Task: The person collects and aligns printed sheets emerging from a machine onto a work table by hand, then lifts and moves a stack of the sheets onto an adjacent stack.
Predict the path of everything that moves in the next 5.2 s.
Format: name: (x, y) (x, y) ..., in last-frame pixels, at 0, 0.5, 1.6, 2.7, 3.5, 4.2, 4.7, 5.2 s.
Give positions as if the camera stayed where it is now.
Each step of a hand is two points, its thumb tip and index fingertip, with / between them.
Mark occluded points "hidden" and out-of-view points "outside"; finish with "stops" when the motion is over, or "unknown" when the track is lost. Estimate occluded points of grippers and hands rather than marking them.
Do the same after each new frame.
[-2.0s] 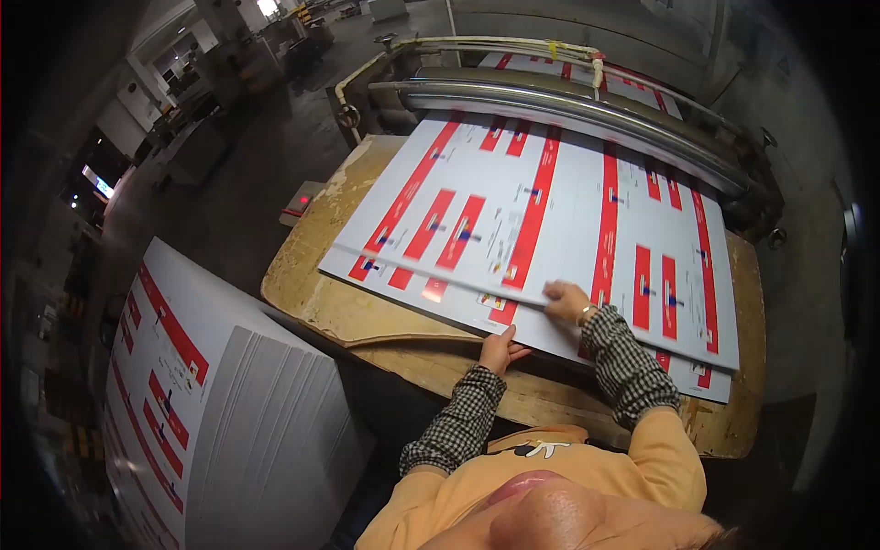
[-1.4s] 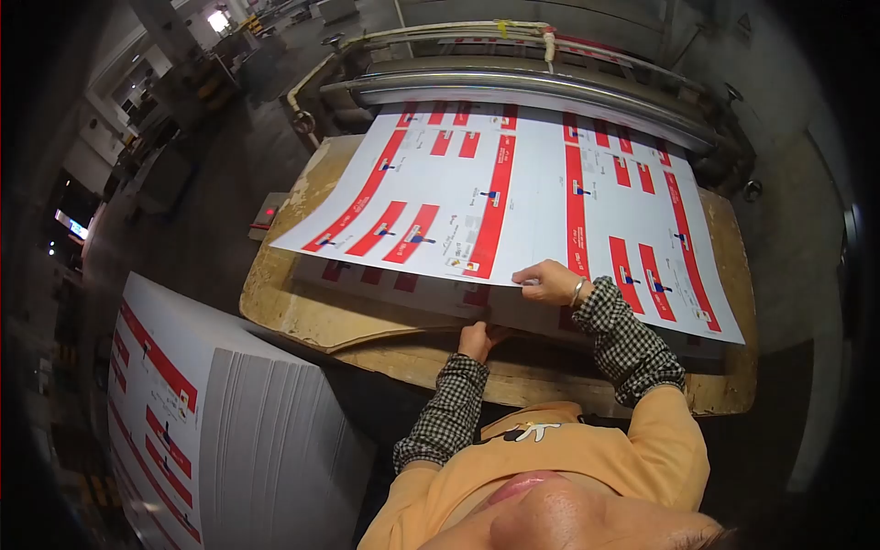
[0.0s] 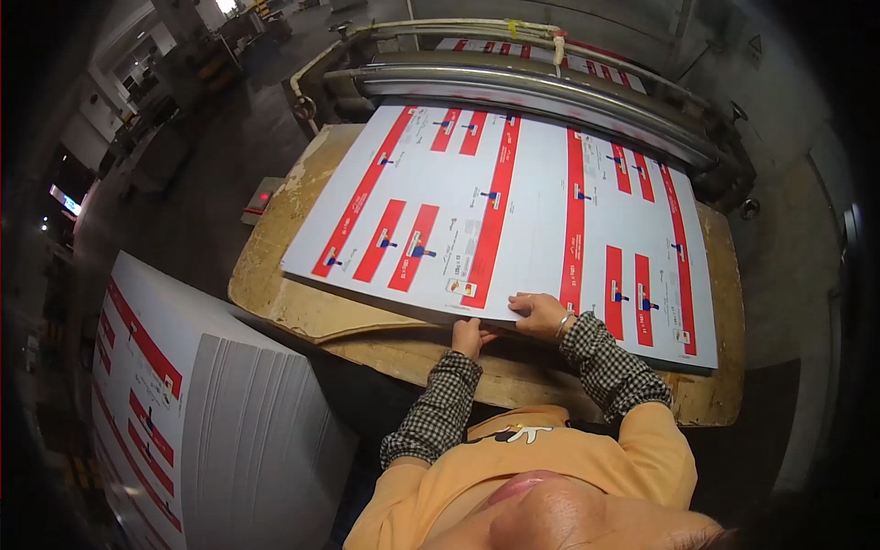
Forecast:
white sheet with red print: (532, 203) (539, 148) hidden hidden hidden hidden hidden hidden
white sheet with red print: hidden (527, 236) (528, 149) hidden hidden hidden hidden hidden
white sheet with red print: hidden hidden (508, 261) (532, 180) hidden hidden hidden hidden
white sheet with red print: hidden hidden hidden (504, 288) (534, 206) (540, 148) hidden hidden
white sheet with red print: hidden hidden hidden hidden hidden (525, 226) (529, 212) (533, 163)
right hand: (522, 321)/(514, 303) (506, 334)/(505, 293) (513, 289)/(517, 259) (515, 287)/(521, 266) (519, 303)/(518, 301) (507, 332)/(509, 296) (516, 318)/(512, 304) (503, 315)/(508, 274)

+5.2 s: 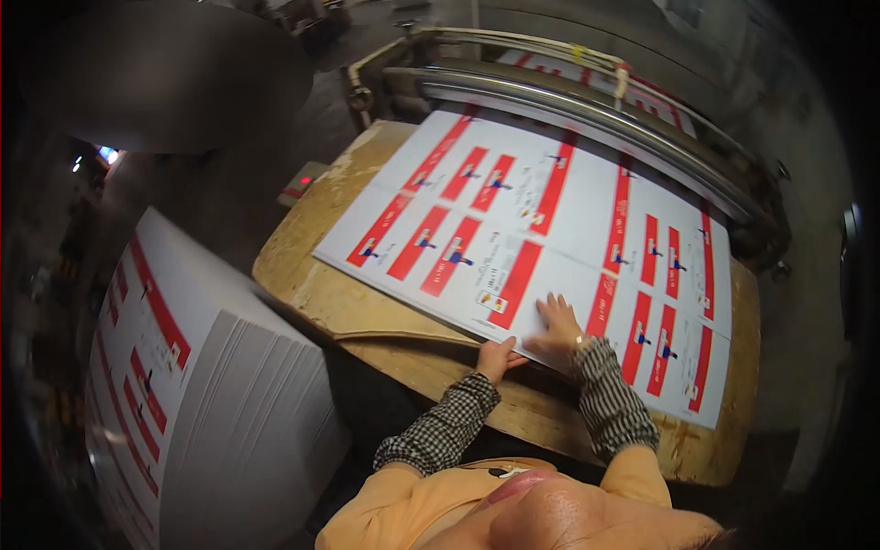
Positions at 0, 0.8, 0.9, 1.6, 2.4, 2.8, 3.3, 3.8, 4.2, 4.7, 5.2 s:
white sheet with red print: (553, 282) (570, 233) (574, 234) hidden hidden hidden hidden hidden hidden hidden hidden
white sheet with red print: hidden hidden hidden hidden hidden (575, 243) (573, 234) (592, 176) hidden hidden hidden
white sheet with red print: hidden hidden hidden hidden hidden hidden hidden (566, 256) (574, 241) (585, 193) hidden
white sheet with red print: hidden hidden hidden hidden hidden hidden hidden hidden hidden (557, 282) (572, 233)
right hand: (532, 342)/(543, 301) (549, 350)/(547, 338) (548, 341)/(549, 329) (535, 353)/(538, 316) (548, 329)/(552, 329) (537, 349)/(547, 349) (542, 336)/(549, 336) (529, 354)/(530, 323) (544, 346)/(538, 328) (520, 345)/(529, 306) (544, 328)/(540, 315)

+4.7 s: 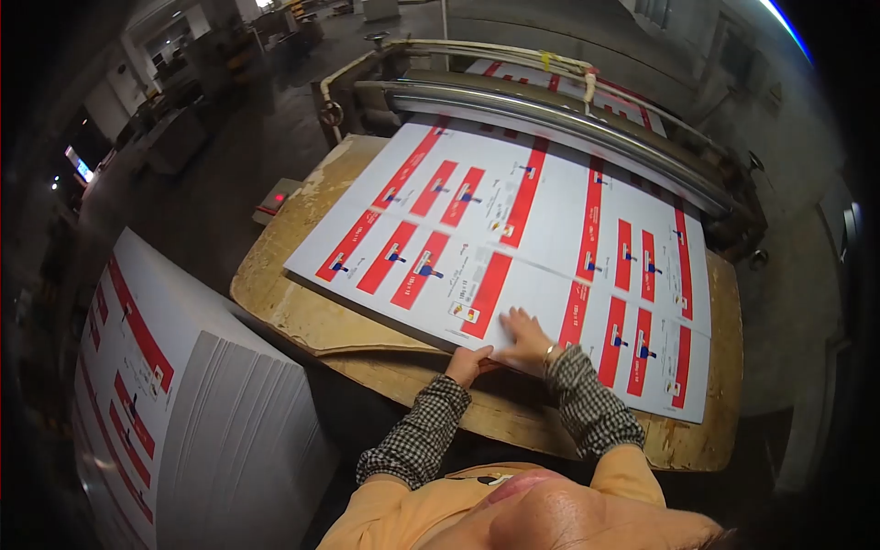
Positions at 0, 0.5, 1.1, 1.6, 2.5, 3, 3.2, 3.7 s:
white sheet with red print: (533, 289) (545, 240) hidden hidden hidden hidden hidden hidden
white sheet with red print: hidden hidden (516, 315) (563, 243) hidden hidden hidden hidden
white sheet with red print: hidden hidden hidden hidden (540, 260) (530, 259) (535, 248) (555, 196)
left hand: (491, 345)/(493, 340) (482, 352)/(493, 346) (489, 345)/(493, 340) (483, 348)/(493, 343) (503, 355)/(504, 365) (485, 546)/outside (521, 531)/outside (353, 335)/(356, 349)
right hand: (500, 353)/(506, 314) (523, 336)/(518, 323) (509, 327)/(516, 306) (519, 338)/(522, 331) (520, 354)/(513, 335) (521, 360)/(513, 341) (524, 347)/(516, 330) (554, 400)/(558, 347)

